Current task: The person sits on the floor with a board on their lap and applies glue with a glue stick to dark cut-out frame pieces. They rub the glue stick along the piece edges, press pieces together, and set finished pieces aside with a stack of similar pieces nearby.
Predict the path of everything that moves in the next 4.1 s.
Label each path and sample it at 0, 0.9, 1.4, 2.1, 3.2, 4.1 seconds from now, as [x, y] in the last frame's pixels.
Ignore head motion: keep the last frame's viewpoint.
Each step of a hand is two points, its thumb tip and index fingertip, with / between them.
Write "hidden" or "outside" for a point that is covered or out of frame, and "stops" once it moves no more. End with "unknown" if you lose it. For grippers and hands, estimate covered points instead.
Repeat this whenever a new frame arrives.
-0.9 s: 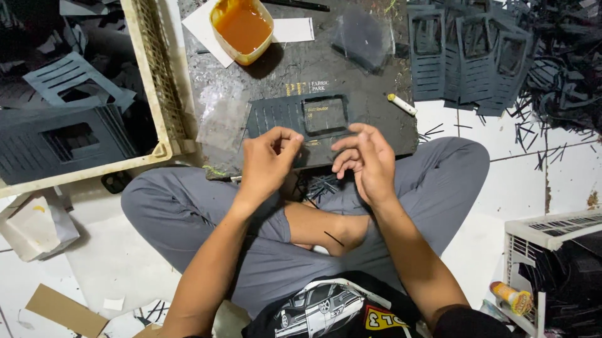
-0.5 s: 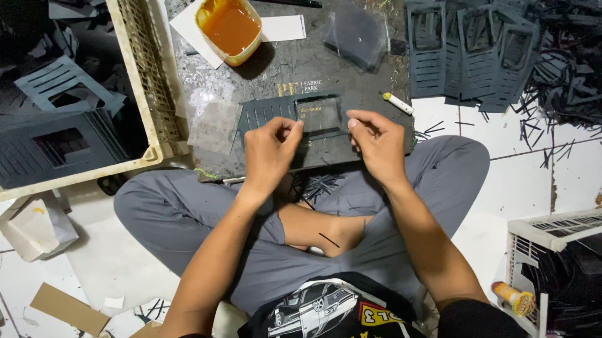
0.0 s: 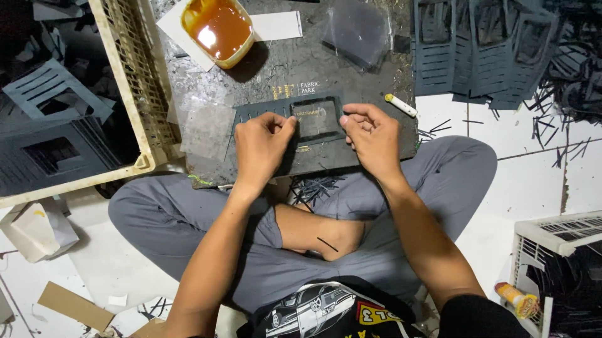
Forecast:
left hand: [290, 121]/[287, 129] [290, 122]/[285, 133] [292, 124]/[284, 135] [280, 117]/[276, 125] [285, 139]/[280, 106] [276, 108]/[261, 103]
right hand: [344, 118]/[346, 109] [342, 121]/[345, 117] [342, 122]/[343, 119] [343, 121]/[345, 117] [336, 145]/[320, 136] [296, 127]/[278, 118]

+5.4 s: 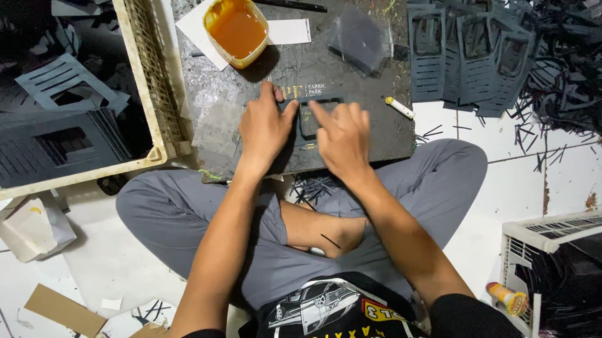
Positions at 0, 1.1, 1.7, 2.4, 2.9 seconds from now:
left hand: [294, 105]/[277, 102] [326, 98]/[309, 91] [341, 92]/[322, 80] [343, 89]/[324, 81] [301, 98]/[292, 75]
right hand: [326, 125]/[309, 107] [357, 119]/[338, 106] [360, 129]/[347, 121] [360, 145]/[347, 126] [372, 155]/[360, 141]

